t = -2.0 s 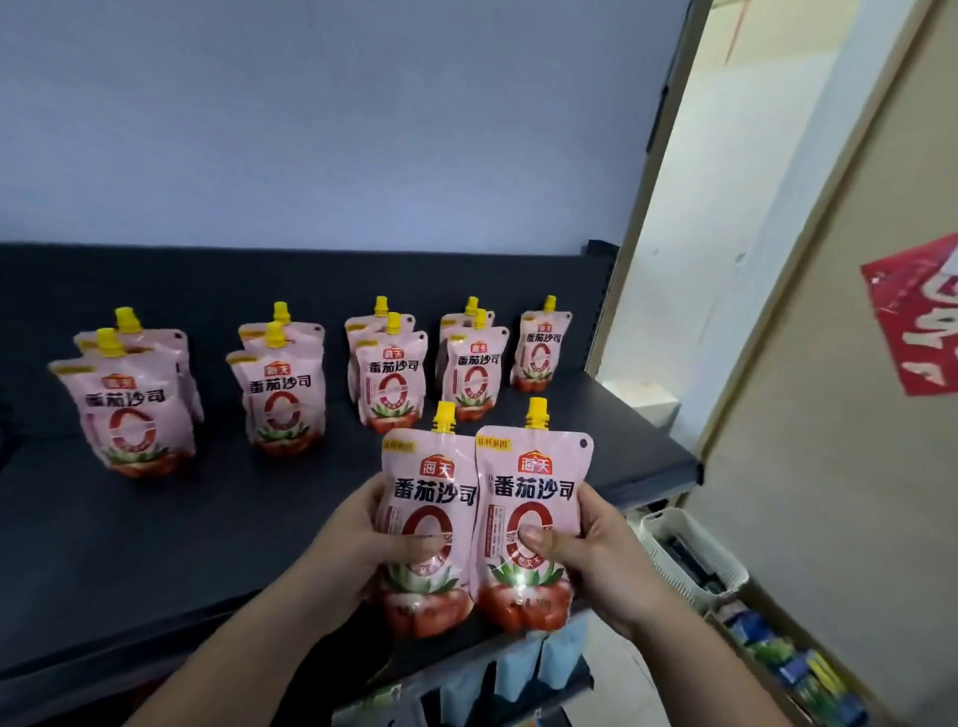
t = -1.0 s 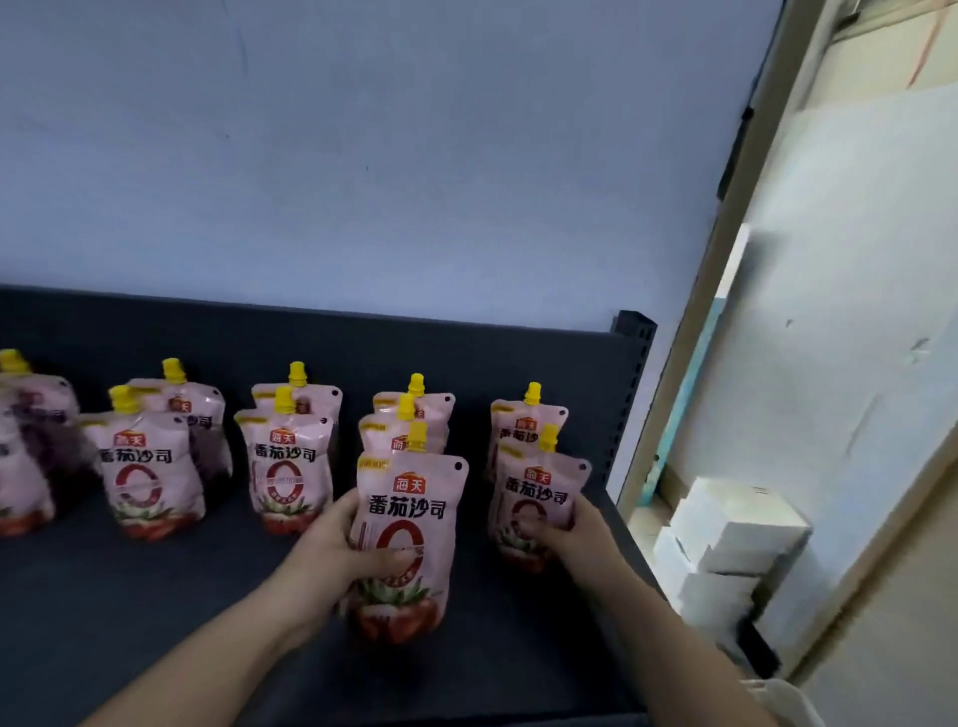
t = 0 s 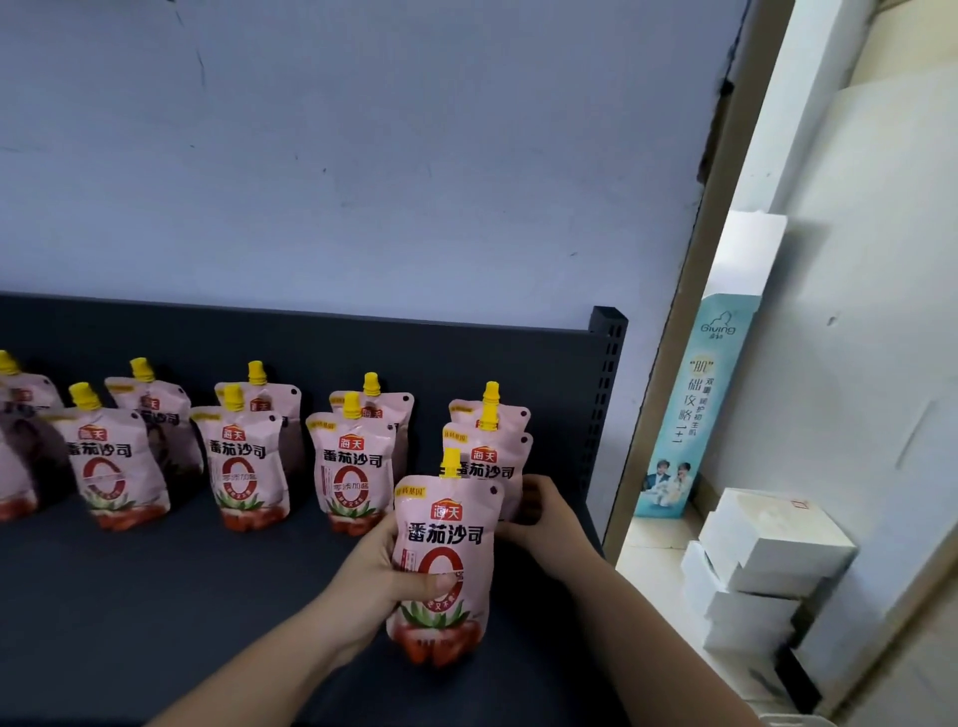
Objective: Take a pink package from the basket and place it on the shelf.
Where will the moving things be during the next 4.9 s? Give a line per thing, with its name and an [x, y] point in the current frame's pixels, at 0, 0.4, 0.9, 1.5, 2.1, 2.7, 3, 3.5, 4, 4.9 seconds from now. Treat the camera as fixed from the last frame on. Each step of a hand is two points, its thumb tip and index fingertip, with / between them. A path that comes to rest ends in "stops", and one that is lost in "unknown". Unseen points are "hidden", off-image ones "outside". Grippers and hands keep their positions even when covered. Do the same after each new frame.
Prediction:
pink ketchup pouch: [443, 565] [477, 541] [481, 529] [483, 527] [484, 529] hidden hidden hidden hidden hidden
left hand: [452, 597]/[448, 526] [484, 571]/[479, 510] [475, 604]/[465, 537] [466, 602]/[453, 541] [405, 595]/[380, 553] outside unknown
right hand: [483, 526]/[509, 481] [487, 571]/[496, 511] [483, 580]/[493, 535] [523, 586]/[521, 543] [472, 654]/[493, 600] outside outside outside outside outside

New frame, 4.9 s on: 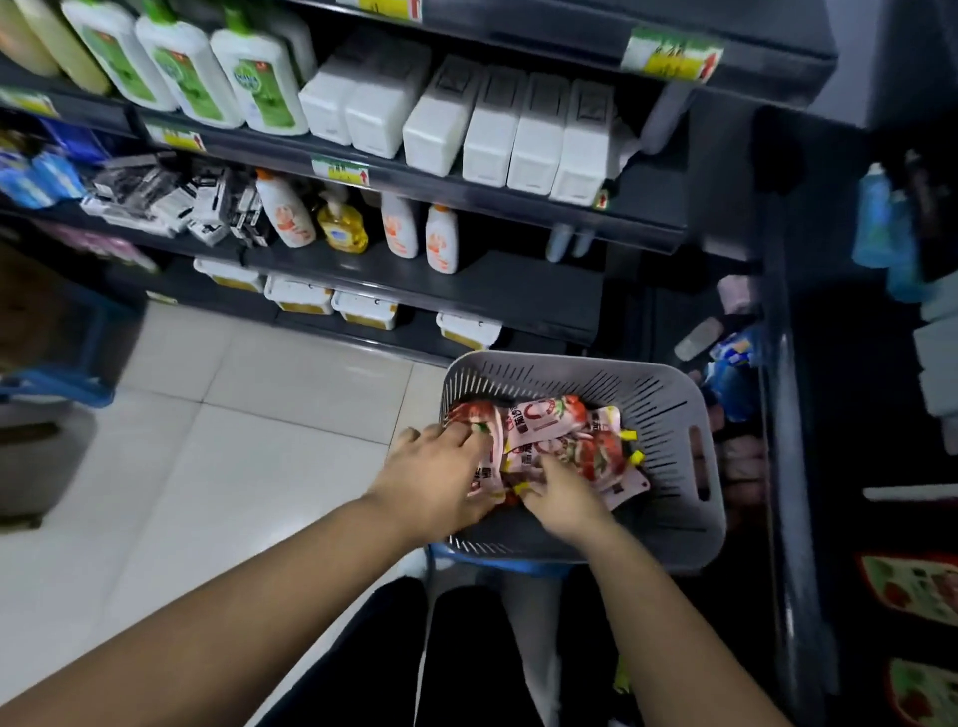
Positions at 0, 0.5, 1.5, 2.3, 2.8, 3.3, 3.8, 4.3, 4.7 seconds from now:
pink ketchup pouch: [479, 442] [476, 437] [502, 484] [477, 460] [483, 460] [527, 449] [752, 682] hidden hidden
pink ketchup pouch: [542, 418] [542, 418] [547, 417] [536, 450] [528, 475] [632, 479] outside hidden hidden
left hand: [500, 492]/[485, 435] [503, 478]/[513, 446] [537, 472]/[519, 463] [503, 446]/[498, 442] [501, 452]/[499, 444] [546, 447]/[548, 433] outside/[802, 699] unknown
right hand: [522, 494]/[532, 467] [503, 472]/[494, 474] [572, 411]/[576, 414] [494, 467]/[500, 468] [521, 491]/[514, 484] [610, 492]/[607, 466] outside unknown

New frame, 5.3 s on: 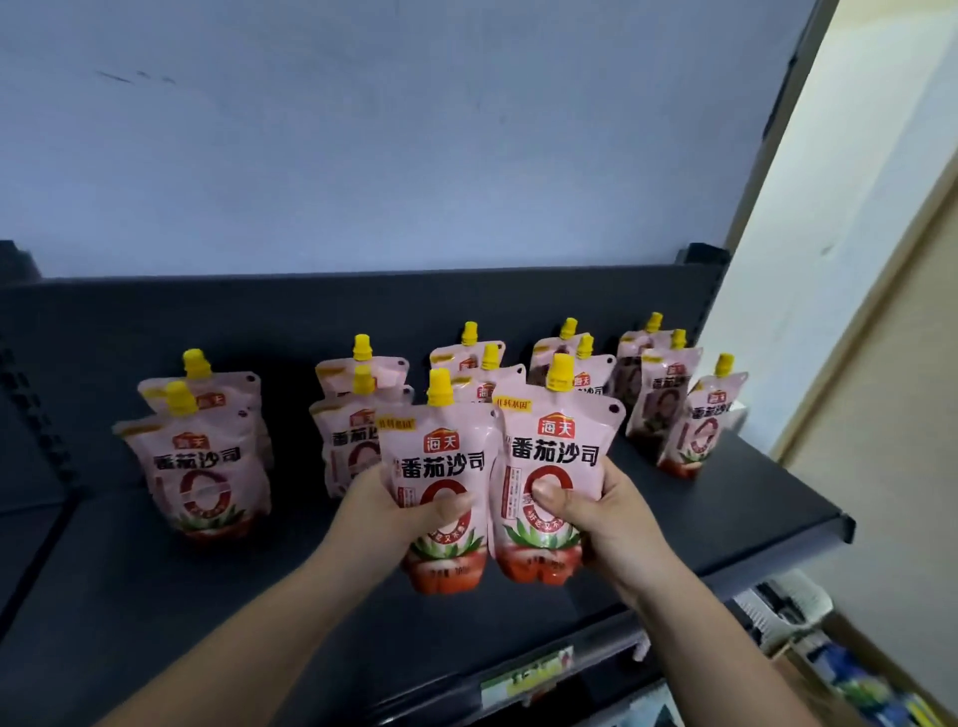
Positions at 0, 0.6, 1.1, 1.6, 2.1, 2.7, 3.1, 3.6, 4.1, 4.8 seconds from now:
pink ketchup pouch: [442, 496] [553, 470] [524, 455] [512, 455] [514, 451] [510, 448] [510, 448] hidden hidden hidden
pink ketchup pouch: [548, 483] [606, 460] [601, 447] [598, 438] [595, 436] [606, 434] [606, 434] hidden hidden hidden
left hand: [466, 504]/[463, 464] [550, 491]/[531, 461] [522, 507]/[495, 465] [505, 507]/[475, 465] [500, 513]/[464, 472] [476, 539]/[418, 494] [257, 677]/[162, 639] unknown
right hand: [531, 490]/[529, 456] [590, 486]/[582, 456] [601, 492]/[591, 438] [606, 477]/[594, 436] [607, 476]/[598, 438] [604, 492]/[604, 473] [419, 556]/[430, 505] outside unknown

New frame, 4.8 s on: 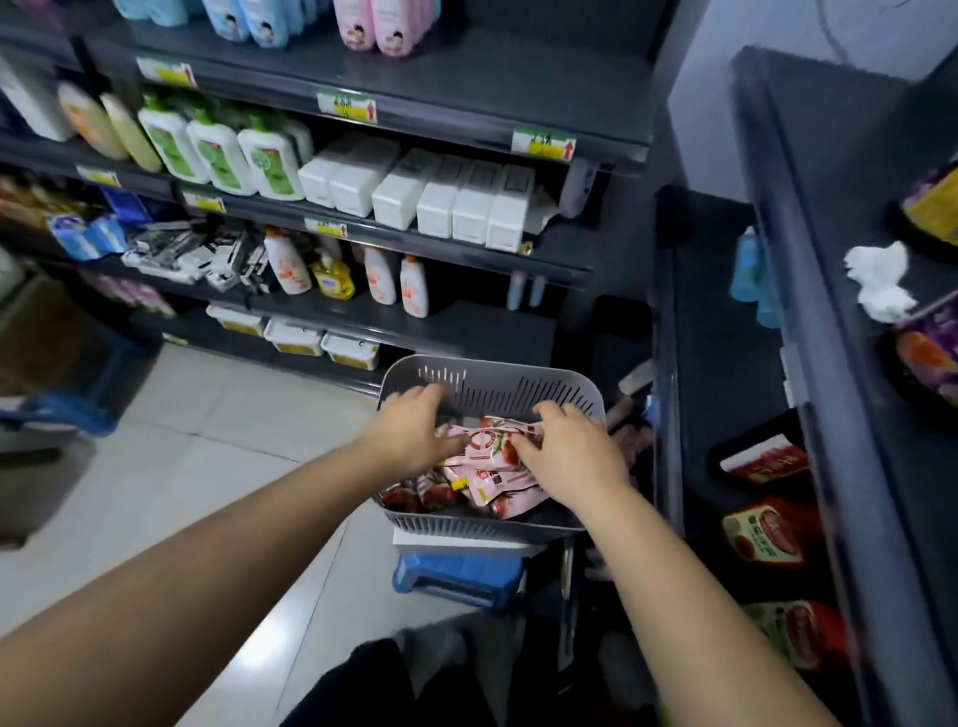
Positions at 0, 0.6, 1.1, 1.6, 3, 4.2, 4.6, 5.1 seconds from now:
pink ketchup pouch: [491, 447] [478, 439] [471, 466] [465, 466] [440, 434] [450, 413] [468, 377] [535, 326]
pink ketchup pouch: hidden hidden hidden hidden [498, 455] [493, 452] [533, 415] [624, 388]
left hand: [469, 436]/[448, 402] [455, 447]/[449, 448] [456, 476]/[459, 469] [460, 469]/[454, 464] [460, 439]/[457, 440] [457, 410]/[459, 409] [476, 387]/[480, 388] [535, 356]/[546, 331]
right hand: [514, 430]/[538, 407] [499, 442]/[508, 417] [482, 472]/[502, 445] [466, 470]/[475, 472] [516, 445]/[505, 424] [489, 458]/[489, 452] [533, 419]/[529, 409] [606, 390]/[623, 371]

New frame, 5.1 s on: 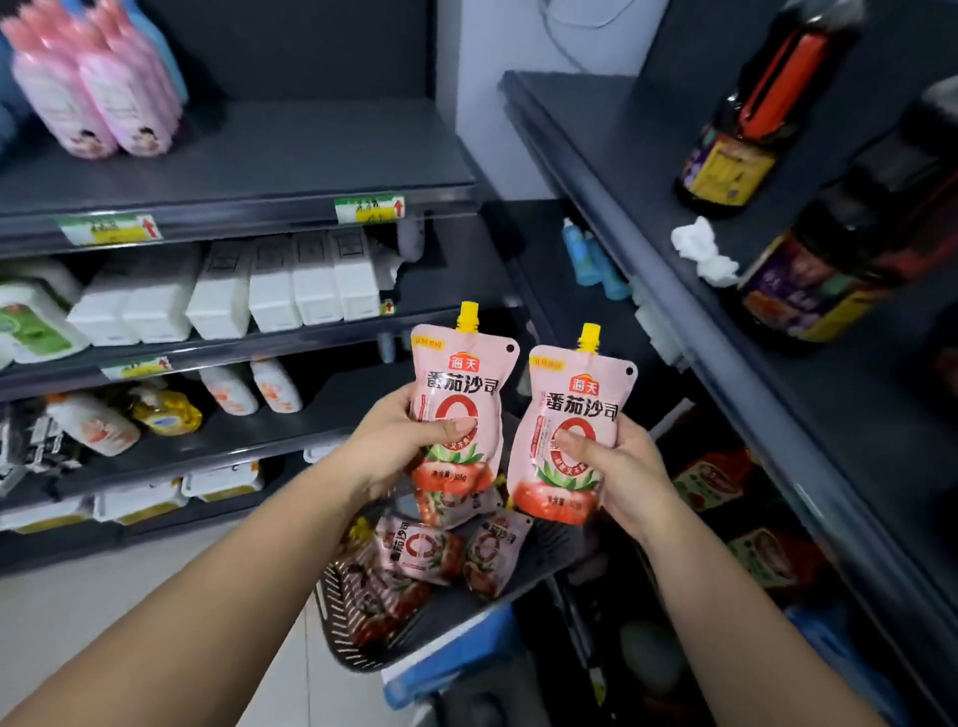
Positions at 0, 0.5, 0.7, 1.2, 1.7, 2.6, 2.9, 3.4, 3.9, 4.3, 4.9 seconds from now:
pink ketchup pouch: [458, 409] [728, 464] outside hidden hidden outside outside outside hidden hidden hidden
pink ketchup pouch: [570, 435] outside hidden hidden hidden hidden hidden hidden hidden hidden hidden
left hand: [472, 439]/[466, 404] [740, 501]/[723, 442] outside unknown
right hand: [553, 443]/[557, 415] outside/[954, 543] outside unknown

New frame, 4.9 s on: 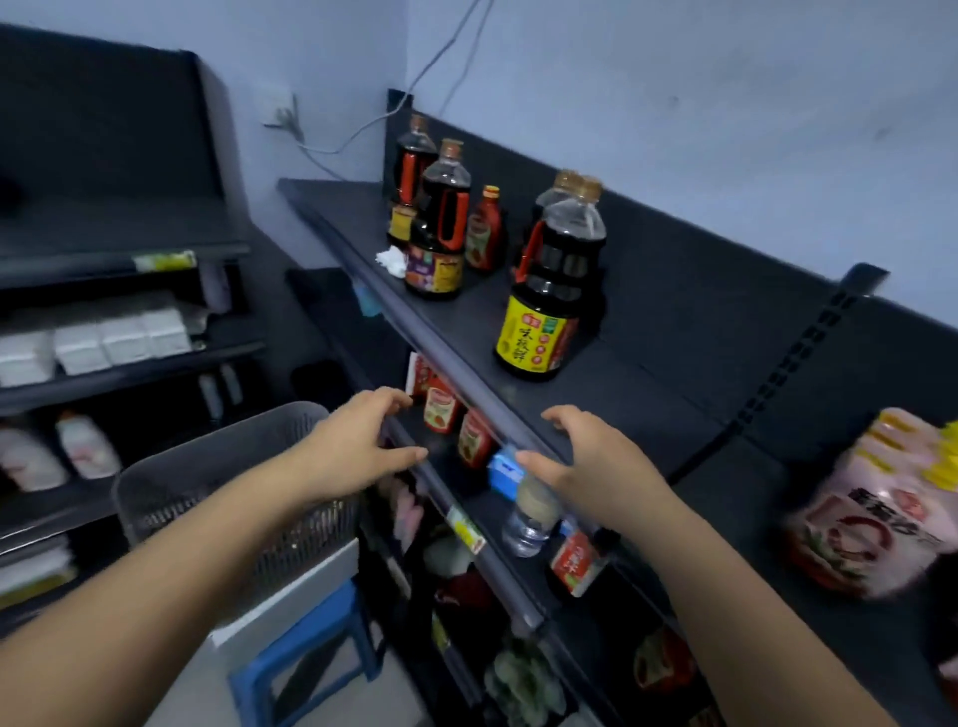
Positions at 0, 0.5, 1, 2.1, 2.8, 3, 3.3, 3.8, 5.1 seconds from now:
pink ketchup pouch: hidden [244, 525] [244, 525] [243, 537] [271, 501] [269, 501] [269, 491] [258, 436] [462, 411]
pink ketchup pouch: hidden hidden [224, 563] [224, 563] [245, 540] [240, 542] [218, 511] [192, 449] [377, 369]
left hand: [426, 451]/[411, 400] [190, 423]/[183, 387] [214, 453]/[194, 445] [219, 543]/[219, 548] [255, 543]/[234, 558] [242, 542]/[231, 558] [228, 505]/[233, 509] [207, 450]/[212, 448] [390, 376]/[404, 344]
right hand: [516, 450]/[541, 413] [276, 404]/[306, 377] [260, 413]/[268, 401] [241, 536]/[268, 517] [273, 511]/[272, 508] [270, 509]/[268, 507] [267, 495]/[270, 491] [254, 443]/[259, 444] [443, 426]/[474, 401]

